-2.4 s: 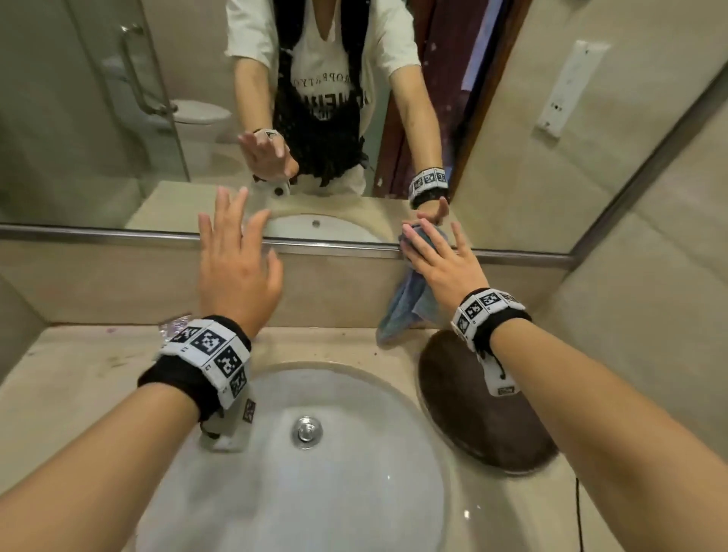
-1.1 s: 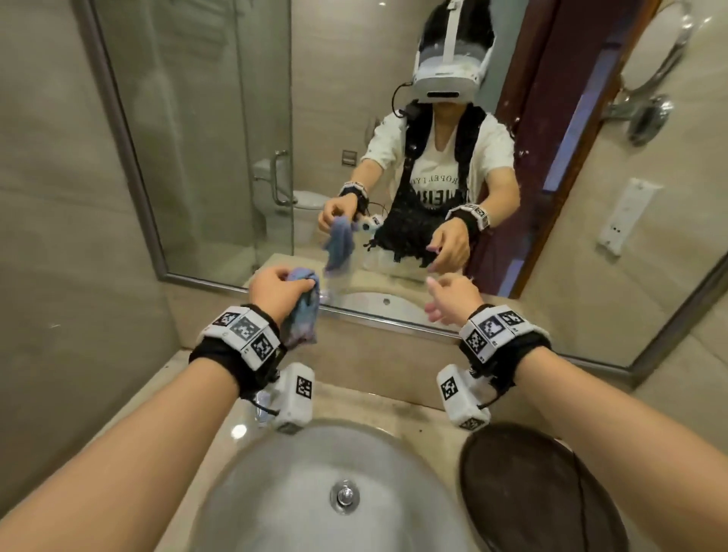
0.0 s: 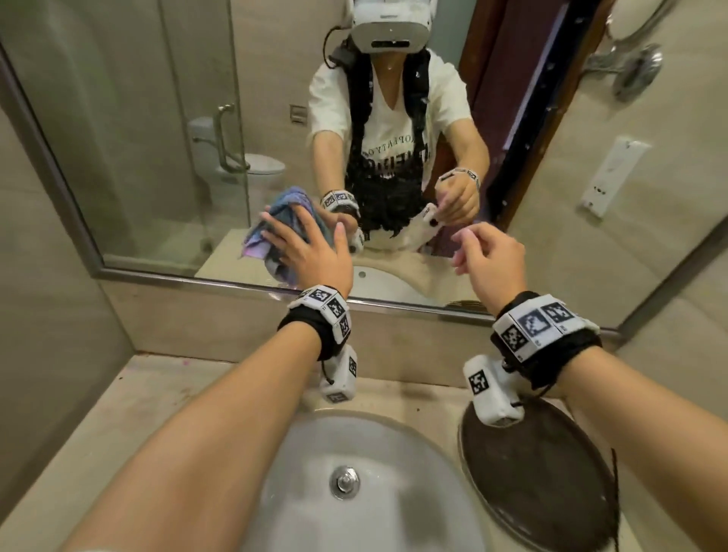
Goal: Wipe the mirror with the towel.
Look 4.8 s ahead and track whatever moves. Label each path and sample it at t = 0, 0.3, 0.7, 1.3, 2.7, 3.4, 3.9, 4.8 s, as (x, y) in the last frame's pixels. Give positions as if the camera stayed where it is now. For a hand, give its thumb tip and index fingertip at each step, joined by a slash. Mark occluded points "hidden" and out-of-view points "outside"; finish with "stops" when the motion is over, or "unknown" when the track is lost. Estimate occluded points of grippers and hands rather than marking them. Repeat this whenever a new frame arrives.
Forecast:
blue and purple towel: (287, 237) (384, 247) (530, 269) (621, 233) outside (637, 141) (578, 251) (492, 280)
left hand: (338, 222)/(296, 210) (450, 240)/(402, 221) (602, 277)/(551, 248) (634, 275)/(661, 250) outside (655, 190)/(672, 161) (556, 298)/(599, 288) (453, 324)/(483, 323)
right hand: (462, 230)/(449, 243) (570, 255)/(555, 266) (713, 295)/(700, 303) outside outside outside (685, 246)/(668, 258) (614, 284)/(602, 294)

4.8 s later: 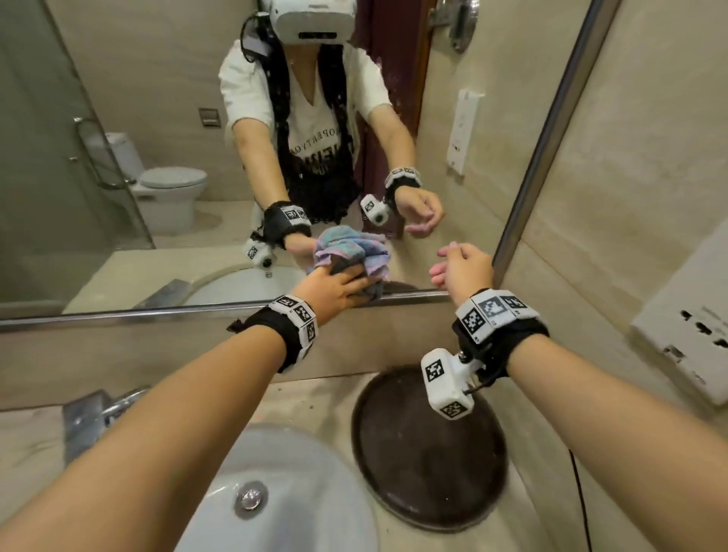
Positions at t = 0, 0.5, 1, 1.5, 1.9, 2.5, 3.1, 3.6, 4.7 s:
blue and purple towel: (353, 259) (122, 223) outside outside outside (28, 160) (350, 197) (440, 155) outside
left hand: (319, 313)/(352, 306) (106, 271)/(161, 254) outside outside outside (84, 154)/(16, 109) (393, 226)/(388, 177) (445, 212)/(481, 168) outside
right hand: (455, 243)/(440, 255) (233, 184)/(214, 202) outside outside outside (209, 67)/(204, 100) (495, 145)/(483, 159) (553, 113)/(524, 133) outside

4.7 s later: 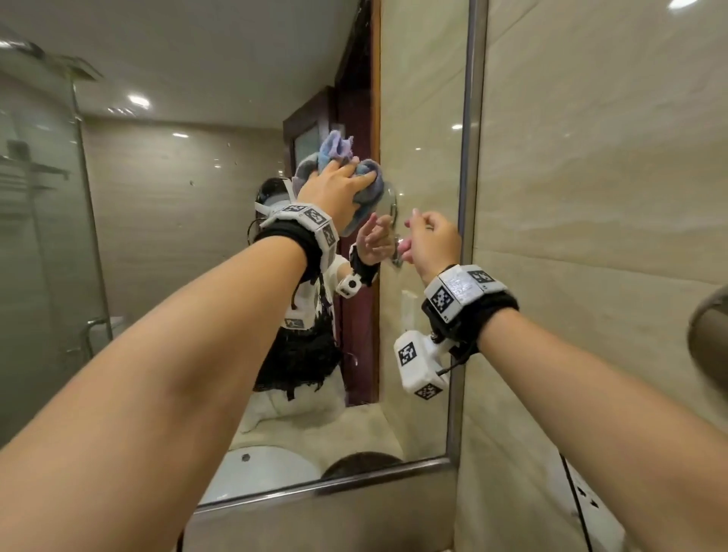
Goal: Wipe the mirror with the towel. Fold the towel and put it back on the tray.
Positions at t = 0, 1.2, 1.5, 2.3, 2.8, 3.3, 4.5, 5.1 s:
blue and purple towel: (341, 182) (411, 489) outside outside outside outside outside outside
left hand: (357, 202)/(371, 178) (394, 382)/(390, 406) (466, 488)/(427, 504) outside outside outside outside outside
right hand: (414, 205)/(402, 225) (377, 492)/(413, 391) outside/(435, 548) outside outside outside outside outside

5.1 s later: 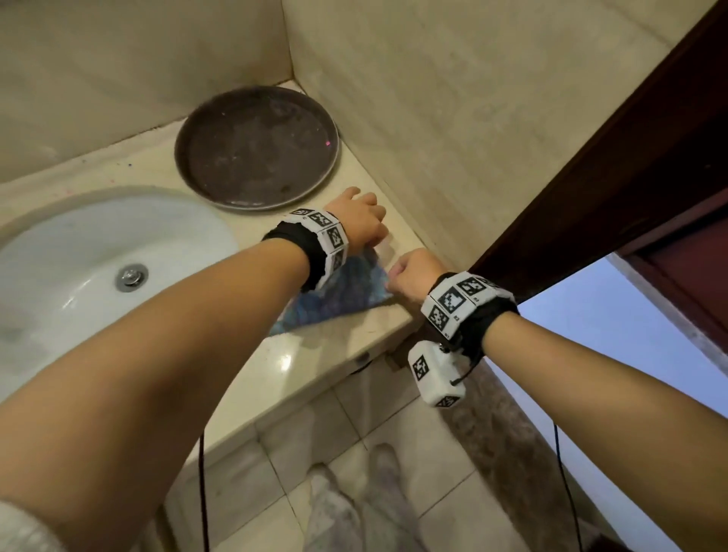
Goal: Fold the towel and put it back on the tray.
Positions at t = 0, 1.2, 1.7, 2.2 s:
blue and purple towel: (341, 294) (260, 297) (150, 126) (226, 108)
left hand: (369, 248)/(371, 241) (202, 281)/(226, 269) (90, 117)/(169, 162) (180, 107)/(196, 108)
right hand: (388, 284)/(390, 282) (269, 281)/(290, 279) (129, 72)/(105, 56) (253, 84)/(245, 72)

